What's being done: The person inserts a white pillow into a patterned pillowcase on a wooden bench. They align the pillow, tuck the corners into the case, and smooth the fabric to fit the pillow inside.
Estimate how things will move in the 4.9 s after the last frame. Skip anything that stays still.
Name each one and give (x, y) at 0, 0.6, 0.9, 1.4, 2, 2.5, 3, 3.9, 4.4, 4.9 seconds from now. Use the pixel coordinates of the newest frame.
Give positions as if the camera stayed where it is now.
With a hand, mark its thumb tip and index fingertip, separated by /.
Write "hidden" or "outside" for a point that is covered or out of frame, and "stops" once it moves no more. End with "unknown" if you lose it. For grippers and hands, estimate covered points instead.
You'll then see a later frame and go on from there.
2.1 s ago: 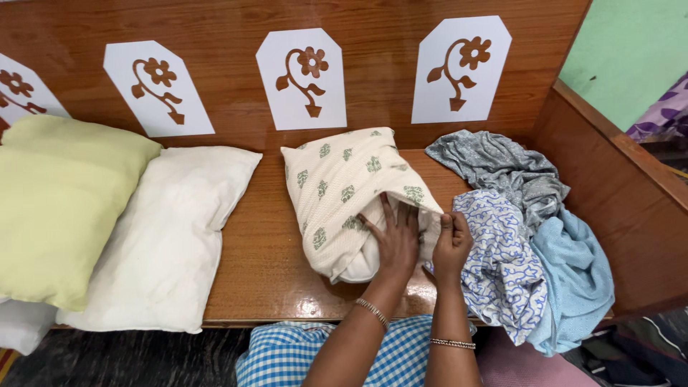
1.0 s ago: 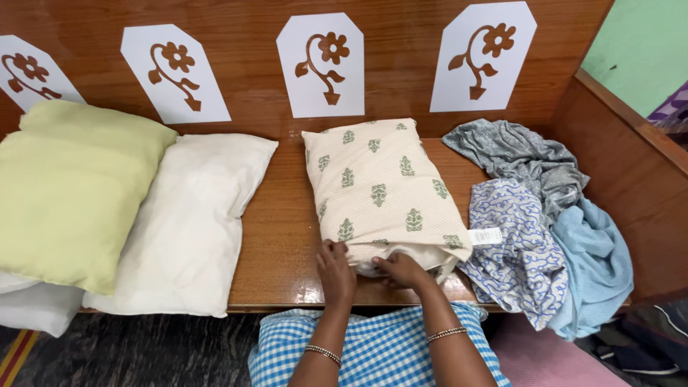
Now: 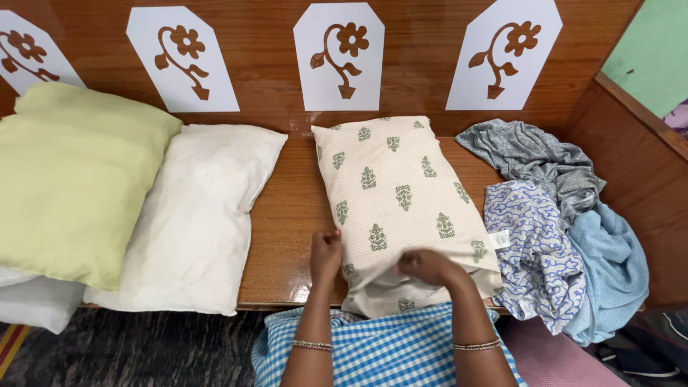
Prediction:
cream pillowcase with green motifs: (398, 210) (388, 207) (385, 195) (377, 205) (360, 200) (400, 202) (397, 203) (399, 199) stops
left hand: (341, 231)/(332, 239) (363, 229)/(363, 233) (332, 218)/(336, 208) (363, 227)/(338, 210) (310, 223)/(293, 214) (303, 215)/(295, 225) (308, 265)/(299, 257) (328, 217)/(332, 222) (341, 223)/(338, 228) (339, 219)/(340, 223)
right hand: (400, 268)/(400, 266) (377, 282)/(399, 227) (413, 235)/(430, 212) (544, 157)/(565, 142) (382, 221)/(386, 198) (401, 162)/(412, 141) (407, 209)/(419, 191) (350, 218)/(348, 215) (348, 219)/(346, 222) (348, 219)/(346, 224)

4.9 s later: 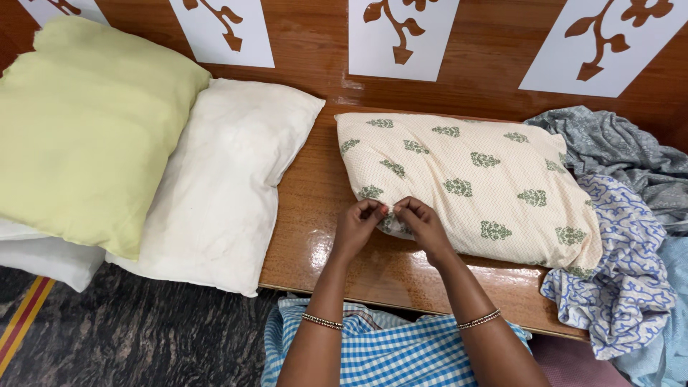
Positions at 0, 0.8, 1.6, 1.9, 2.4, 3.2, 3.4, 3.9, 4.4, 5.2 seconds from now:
cream pillowcase with green motifs: (466, 188) (467, 188) (469, 189) (468, 189) (467, 190) (472, 189) (470, 188) (462, 195) (442, 199) (456, 196)
left hand: (386, 208)/(385, 212) (393, 213)/(391, 214) (393, 211)/(395, 214) (391, 209)/(396, 209) (394, 207)/(396, 207) (391, 205)/(393, 210) (368, 195)/(376, 202) (370, 216)/(345, 181) (339, 218)/(316, 204) (298, 220)/(298, 219)
right hand: (396, 209)/(392, 214) (398, 203)/(395, 215) (397, 203)/(400, 209) (401, 203)/(404, 202) (400, 210)/(406, 208) (411, 205)/(417, 203) (403, 206)/(408, 208) (445, 188)/(450, 183) (468, 206)/(476, 188) (604, 252)/(621, 249)

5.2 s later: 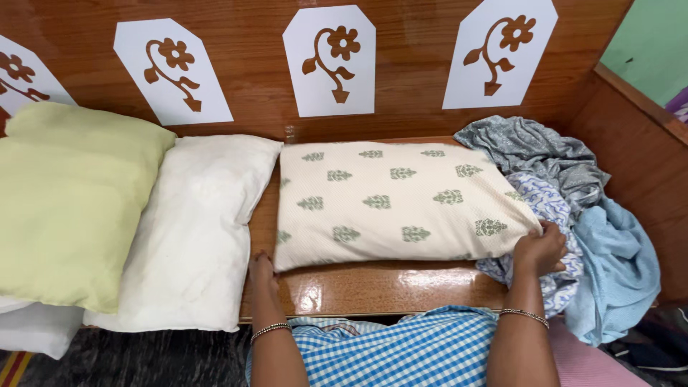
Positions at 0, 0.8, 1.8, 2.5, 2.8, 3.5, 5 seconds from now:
cream pillowcase with green motifs: (400, 204) (367, 211) (425, 165) (370, 241) (374, 238) (358, 228) (362, 224)
left hand: (265, 250)/(265, 250) (236, 265)/(245, 272) (143, 166)/(153, 174) (332, 204)/(313, 186) (375, 220)/(358, 200) (354, 209)/(341, 191) (464, 143)/(456, 128)
right hand: (525, 230)/(538, 225) (480, 252)/(492, 253) (686, 97)/(668, 94) (473, 197)/(486, 186) (409, 227)/(416, 205) (471, 222)/(456, 235) (453, 227)/(457, 214)

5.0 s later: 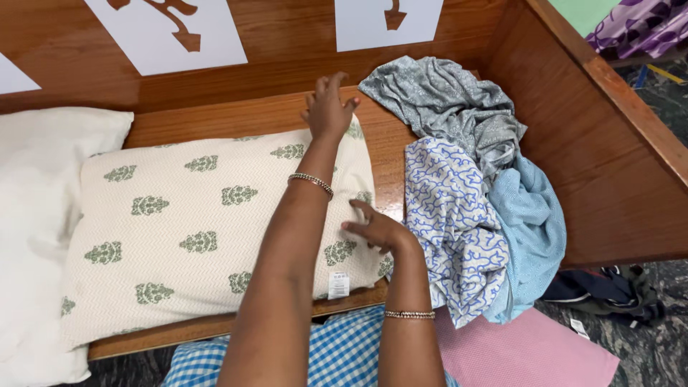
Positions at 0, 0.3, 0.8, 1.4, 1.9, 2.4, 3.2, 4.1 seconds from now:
cream pillowcase with green motifs: (228, 231) (224, 219) (225, 203) (218, 208) (242, 190) (240, 185) (241, 188) (213, 262)
left hand: (358, 105)/(348, 84) (319, 215)/(310, 168) (298, 192)/(282, 158) (76, 284)/(69, 279) (103, 276)/(116, 262) (119, 284)/(128, 286) (117, 290)/(126, 291) outside
right hand: (343, 224)/(355, 199) (366, 198)/(377, 187) (379, 204)/(384, 191) (365, 232)/(374, 242) (379, 204)/(375, 205) (369, 208)/(365, 206) (373, 211)/(369, 209) (438, 110)/(427, 123)

